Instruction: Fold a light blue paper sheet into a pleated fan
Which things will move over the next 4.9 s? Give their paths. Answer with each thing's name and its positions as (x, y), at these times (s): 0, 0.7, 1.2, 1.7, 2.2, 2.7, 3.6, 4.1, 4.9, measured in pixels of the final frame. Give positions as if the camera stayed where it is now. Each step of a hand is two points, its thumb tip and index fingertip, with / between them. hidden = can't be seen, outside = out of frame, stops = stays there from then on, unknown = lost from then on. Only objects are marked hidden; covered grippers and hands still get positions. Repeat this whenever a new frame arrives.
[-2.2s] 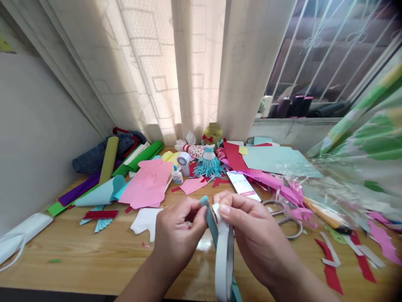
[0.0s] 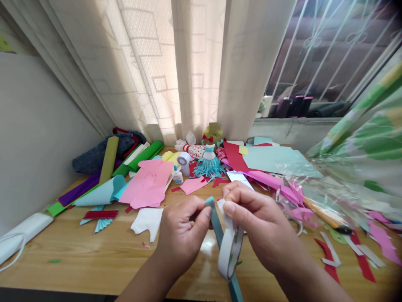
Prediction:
light blue pleated paper: (222, 247) (229, 258) (231, 262) (233, 265) (236, 267) (238, 268) (236, 261) (242, 261) (235, 246)
white double-sided tape roll: (231, 247) (229, 256) (231, 259) (233, 260) (234, 264) (236, 267) (234, 262) (235, 261) (239, 294)
left hand: (210, 209)/(212, 222) (213, 210)/(215, 224) (214, 213)/(216, 226) (216, 216)/(217, 228) (216, 215)/(219, 228) (217, 223)/(218, 233) (220, 202)/(208, 223) (218, 194)/(209, 214) (215, 193)/(205, 211)
right hand: (222, 202)/(231, 220) (215, 204)/(224, 220) (216, 204)/(227, 220) (216, 206)/(228, 221) (216, 207)/(227, 222) (218, 211)/(230, 226) (223, 200)/(229, 220) (226, 212)/(226, 196) (250, 257)/(241, 262)

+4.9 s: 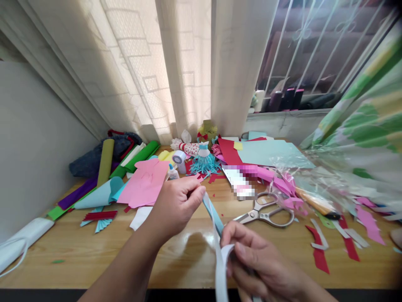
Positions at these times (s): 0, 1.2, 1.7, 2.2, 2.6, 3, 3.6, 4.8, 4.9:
light blue pleated paper: (222, 235) (225, 259) (234, 259) (229, 260) (221, 259) (220, 263) (216, 258) stops
white double-sided tape roll: (225, 277) hidden outside outside outside outside outside outside outside
left hand: (204, 188)/(195, 205) (192, 188)/(185, 203) (178, 196)/(178, 204) (179, 200)/(179, 208) (180, 201)/(179, 209) (181, 203)/(179, 212) (181, 207)/(180, 214) (182, 211)/(178, 218) (182, 210)/(179, 218)
right hand: (235, 244)/(229, 250) (255, 286)/outside (268, 291)/(269, 289) (252, 276)/(266, 293) (242, 275)/(257, 293) (250, 282)/(265, 300) (242, 288)/outside (244, 292)/outside (245, 294)/outside

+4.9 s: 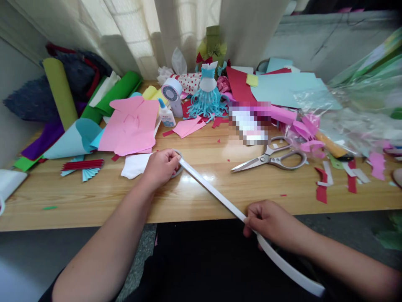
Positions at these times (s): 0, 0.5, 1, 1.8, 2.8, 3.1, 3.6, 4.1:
light blue pleated paper: (219, 198) (216, 194) (214, 193) (215, 194) (215, 189) (215, 191) stops
white double-sided tape roll: (296, 270) (289, 269) (285, 266) (280, 261) (296, 219) (295, 209) (275, 214) (266, 215)
left hand: (181, 157)/(178, 165) (180, 157)/(178, 165) (180, 158)/(178, 166) (216, 219)/(211, 181) (231, 212)/(247, 192) (231, 211)/(246, 192) (237, 212)/(248, 193) (237, 213)/(246, 194)
right hand: (247, 221)/(251, 232) (247, 222)/(253, 231) (248, 220)/(251, 229) (246, 219)/(247, 228) (261, 189)/(267, 196) (264, 188)/(267, 193) (268, 190)/(272, 198) (266, 192)/(273, 198)

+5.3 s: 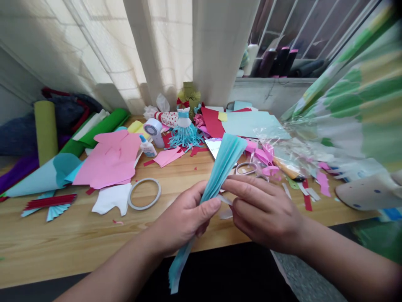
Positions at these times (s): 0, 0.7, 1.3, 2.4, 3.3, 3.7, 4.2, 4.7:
light blue pleated paper: (204, 206) (193, 198) (184, 201) (192, 195) (198, 188) (200, 193) (198, 186) (202, 187)
white double-sided tape roll: (225, 209) (218, 215) (223, 231) (228, 206) (227, 202) (230, 207) (235, 217) (228, 198)
left hand: (221, 197)/(227, 191) (196, 168)/(199, 178) (179, 165)/(183, 176) (201, 190)/(208, 185) (202, 194)/(210, 195) (203, 209)/(209, 207) (202, 193)/(205, 213) (201, 201)/(203, 211)
right hand: (236, 207)/(232, 215) (227, 196)/(227, 202) (236, 207)/(220, 204) (209, 174)/(222, 177) (206, 170)/(217, 177) (205, 179)/(215, 177) (207, 184)/(214, 185) (221, 169)/(218, 159)

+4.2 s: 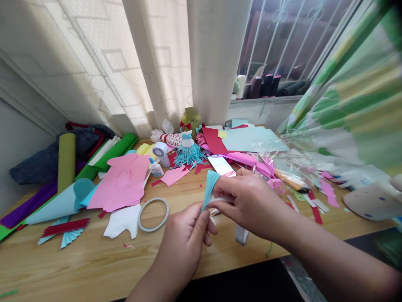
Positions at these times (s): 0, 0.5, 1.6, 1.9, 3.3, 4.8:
light blue pleated paper: (206, 203) (210, 203) (144, 259) (146, 259) (153, 237) (182, 231)
white double-sided tape roll: (242, 231) (232, 214) (229, 224) (224, 231) (194, 256) hidden
silver scissors: (217, 212) (217, 212) (217, 212) (217, 212) (245, 201) (268, 204)
left hand: (211, 209)/(215, 229) (210, 217)/(213, 228) (210, 205)/(209, 216) (209, 210)/(203, 224) (181, 228)/(192, 213) (189, 237)/(214, 234)
right hand: (214, 200)/(221, 201) (225, 186)/(222, 177) (223, 195)/(224, 202) (222, 206)/(219, 208) (244, 217)/(250, 202) (276, 197)/(278, 211)

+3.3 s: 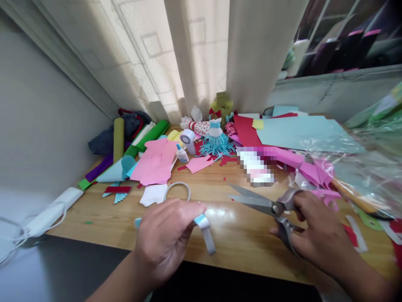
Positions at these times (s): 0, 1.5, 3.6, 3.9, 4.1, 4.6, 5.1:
light blue pleated paper: (170, 221) (193, 233) hidden (92, 259) (85, 259) (129, 228) (139, 237)
white double-sided tape roll: (209, 243) hidden (198, 164) (195, 165) (195, 167) (191, 157) (181, 177)
silver scissors: (278, 209) (318, 228) (230, 191) (241, 199) stops
left hand: (196, 221)/(210, 209) (198, 244)/(231, 248) unknown
right hand: (271, 225)/(284, 210) (331, 218)/(328, 235) (236, 194)/(235, 187) (198, 172)/(198, 172) (201, 172)/(201, 173) (196, 171)/(195, 174) (189, 188)/(188, 191)

